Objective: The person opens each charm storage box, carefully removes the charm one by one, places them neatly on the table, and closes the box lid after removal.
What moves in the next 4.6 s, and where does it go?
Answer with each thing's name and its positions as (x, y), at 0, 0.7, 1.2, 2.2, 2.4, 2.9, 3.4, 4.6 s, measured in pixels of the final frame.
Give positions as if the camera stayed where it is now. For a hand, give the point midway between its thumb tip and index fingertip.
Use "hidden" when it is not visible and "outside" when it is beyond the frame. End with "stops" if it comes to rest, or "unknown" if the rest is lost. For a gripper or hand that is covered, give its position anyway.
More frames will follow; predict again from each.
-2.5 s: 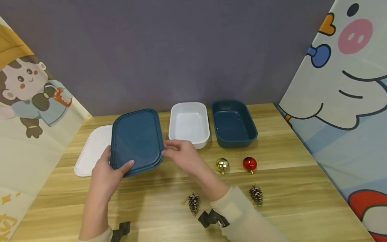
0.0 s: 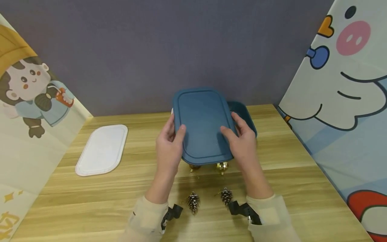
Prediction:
dark teal box lid: (204, 126) (228, 114) (231, 119) (233, 122) stops
left hand: (179, 119) (215, 125) (221, 128) unknown
right hand: (230, 118) (251, 104) (250, 112) (250, 117) (250, 117) (250, 118) (250, 115) (252, 120)

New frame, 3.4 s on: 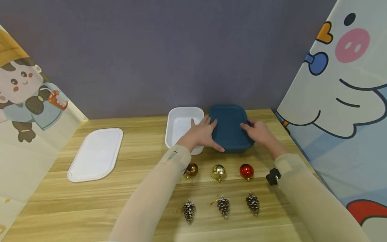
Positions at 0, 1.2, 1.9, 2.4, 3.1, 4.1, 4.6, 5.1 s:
left hand: (222, 134) (222, 135) (218, 125) (218, 123) (211, 119) (125, 131) (102, 146) unknown
right hand: (248, 120) (250, 125) (251, 124) (251, 123) (246, 119) (165, 121) (147, 136) (134, 151)

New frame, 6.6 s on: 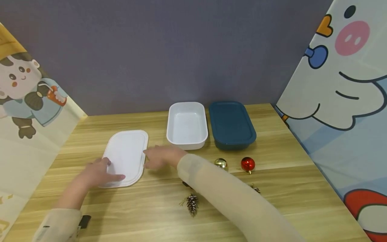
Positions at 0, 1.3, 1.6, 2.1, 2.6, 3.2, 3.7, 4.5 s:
white box lid: (124, 157) (120, 150) (111, 132) (135, 112) (168, 117) (183, 117) (186, 120) (186, 121)
left hand: (115, 171) (99, 153) (95, 145) (117, 123) (148, 113) (167, 121) (171, 122) (170, 121)
right hand: (144, 160) (146, 142) (145, 133) (165, 110) (190, 109) (204, 113) (207, 116) (204, 120)

